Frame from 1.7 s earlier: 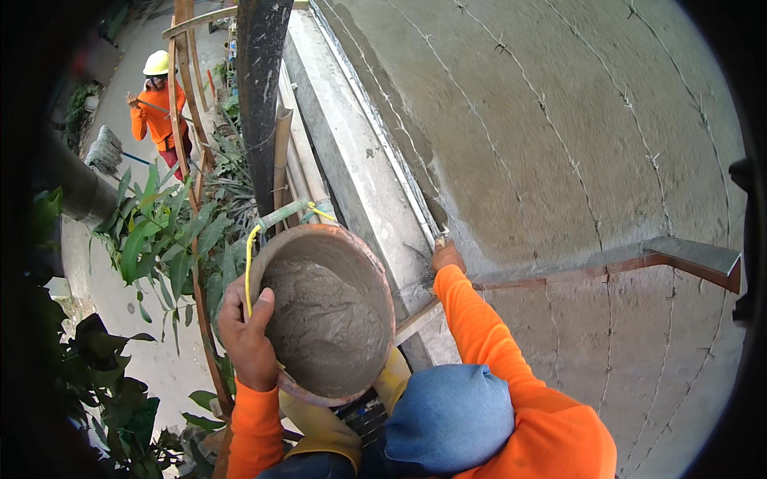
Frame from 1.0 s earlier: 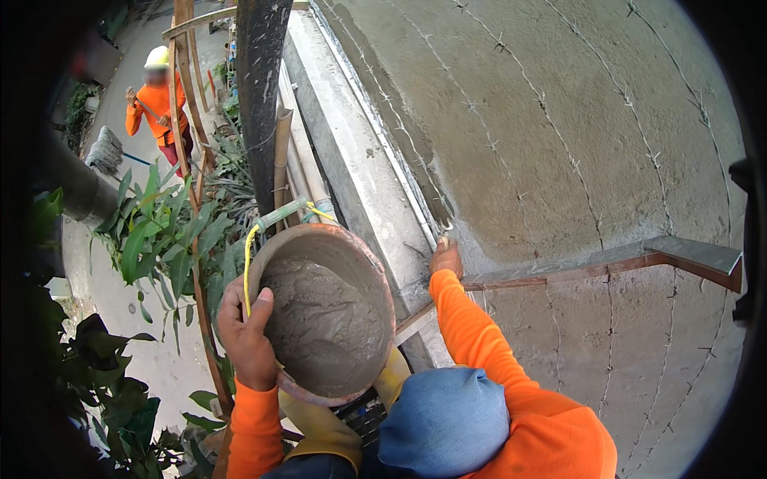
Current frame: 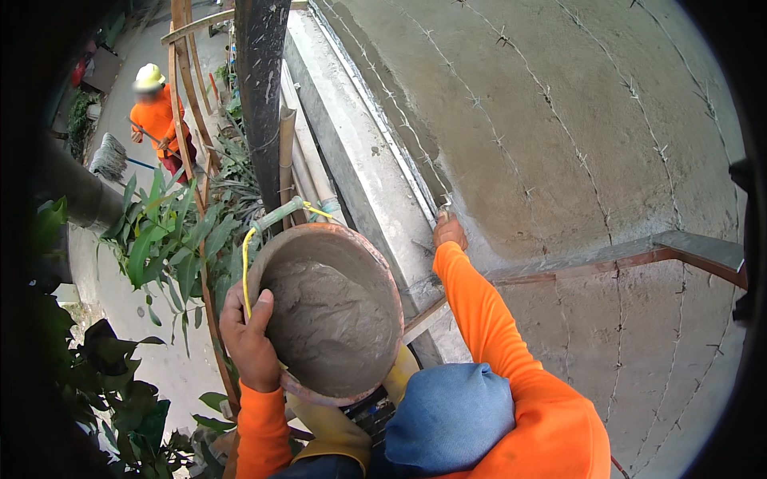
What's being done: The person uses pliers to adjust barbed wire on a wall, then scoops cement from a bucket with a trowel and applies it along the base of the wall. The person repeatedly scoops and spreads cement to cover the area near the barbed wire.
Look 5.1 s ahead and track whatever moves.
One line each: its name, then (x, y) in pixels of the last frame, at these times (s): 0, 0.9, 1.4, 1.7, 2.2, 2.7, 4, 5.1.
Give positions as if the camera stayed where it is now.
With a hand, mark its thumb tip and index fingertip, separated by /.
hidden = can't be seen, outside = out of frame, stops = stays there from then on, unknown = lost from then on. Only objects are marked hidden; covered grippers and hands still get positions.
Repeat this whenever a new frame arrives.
steel trowel with wooden handle: (445, 202) (444, 197) (440, 231) (441, 243) (392, 338) (390, 334) (467, 196) (466, 182)
left hand: (265, 296)/(261, 276) (262, 294)/(261, 274) (265, 294)/(264, 273) (269, 289)/(267, 276) (287, 279)/(279, 261) (289, 275)/(280, 256) (290, 281)/(277, 260) (282, 282)/(268, 260)
right hand: (442, 213)/(448, 215) (440, 208)/(448, 208) (441, 247)/(430, 257) (438, 296)/(439, 288) (431, 297)/(405, 300) (419, 347)/(412, 328) (468, 202)/(473, 213) (472, 197)/(483, 205)

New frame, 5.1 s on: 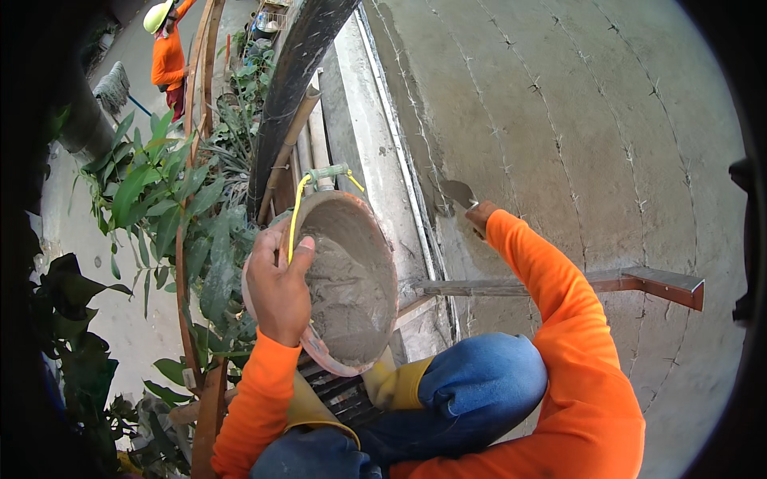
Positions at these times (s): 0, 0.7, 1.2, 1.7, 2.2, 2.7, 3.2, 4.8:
steel trowel with wooden handle: (461, 199) (455, 188) (458, 176) (458, 216) (454, 166) (449, 181) (457, 147) (465, 219)
right hand: (464, 213)/(472, 222) (458, 201)/(463, 210) (460, 182)/(466, 197) (458, 223)/(470, 228) (456, 177)/(460, 177) (446, 180)/(453, 179) (458, 164)/(466, 170) (457, 246)/(461, 240)

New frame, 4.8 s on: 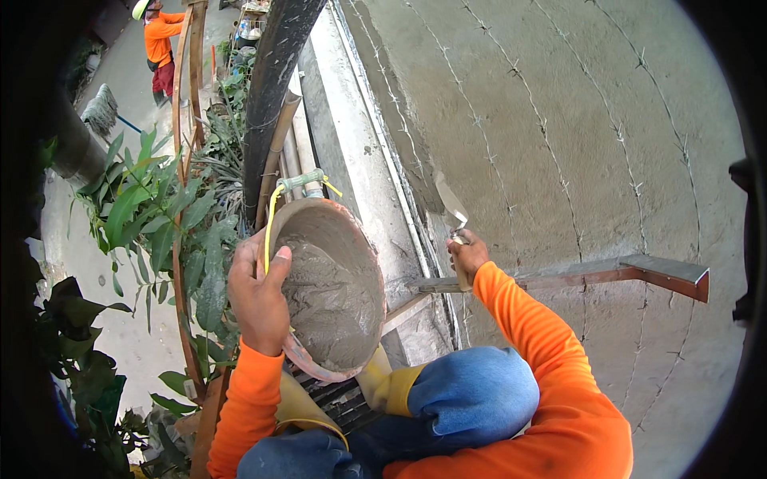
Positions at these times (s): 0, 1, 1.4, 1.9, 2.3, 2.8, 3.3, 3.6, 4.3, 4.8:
pink cement bucket with yellow handle: (319, 289) (310, 282) (310, 278) (310, 276) (310, 277) (308, 278) (309, 284) (312, 286) (329, 297) (345, 299)
steel trowel with wooden handle: (454, 213) (438, 175) (434, 163) (438, 150) (432, 167) (441, 193) (459, 217) (452, 166) (377, 290) (364, 314)
left hand: (283, 251)/(274, 231) (275, 251)/(267, 231) (271, 249)/(265, 231) (267, 248)/(263, 233) (267, 253)/(261, 234) (261, 248)/(261, 240) (262, 247)/(257, 233) (261, 246)/(259, 238) (274, 259)/(273, 246) (342, 256)/(328, 237)
right hand: (448, 242)/(452, 235) (438, 188)/(448, 194) (435, 165)/(441, 176) (443, 169)/(451, 176) (433, 180)/(441, 181) (446, 200)/(453, 205) (470, 217)/(471, 221) (465, 183)/(465, 182) (408, 352)/(409, 336) (409, 331)/(399, 314)

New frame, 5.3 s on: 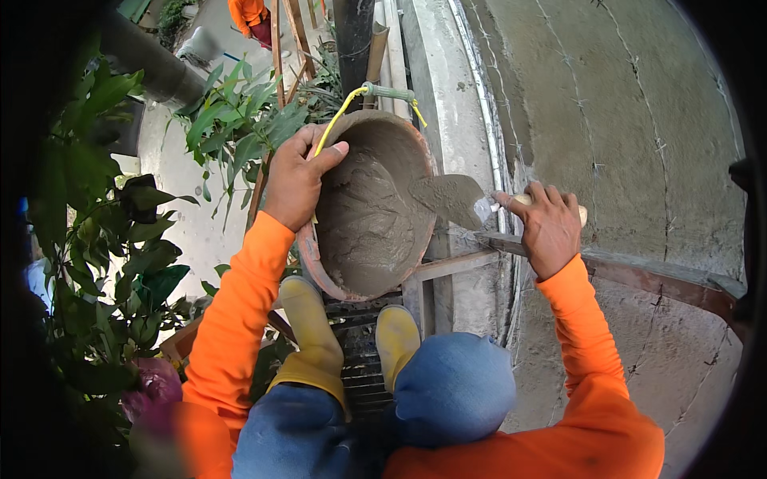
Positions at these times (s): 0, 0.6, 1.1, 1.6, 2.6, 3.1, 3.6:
pink cement bucket with yellow handle: (364, 205) (367, 209) (357, 211) (363, 221) stops
steel trowel with wooden handle: (472, 204) (387, 234) (422, 207) (342, 190) (362, 246) (428, 252) (391, 278)
left hand: (341, 147)/(342, 135) (324, 159)/(321, 149) (304, 154)/(308, 148) (323, 173)/(328, 153) (314, 169)/(318, 146) (328, 172)/(333, 151) (333, 173)/(335, 149)
right hand: (525, 216)/(501, 200) (417, 281)/(414, 281) (417, 247)/(420, 253) (367, 252)/(365, 239) (412, 284)/(396, 256) (484, 260)/(483, 244) (439, 293)/(440, 275)

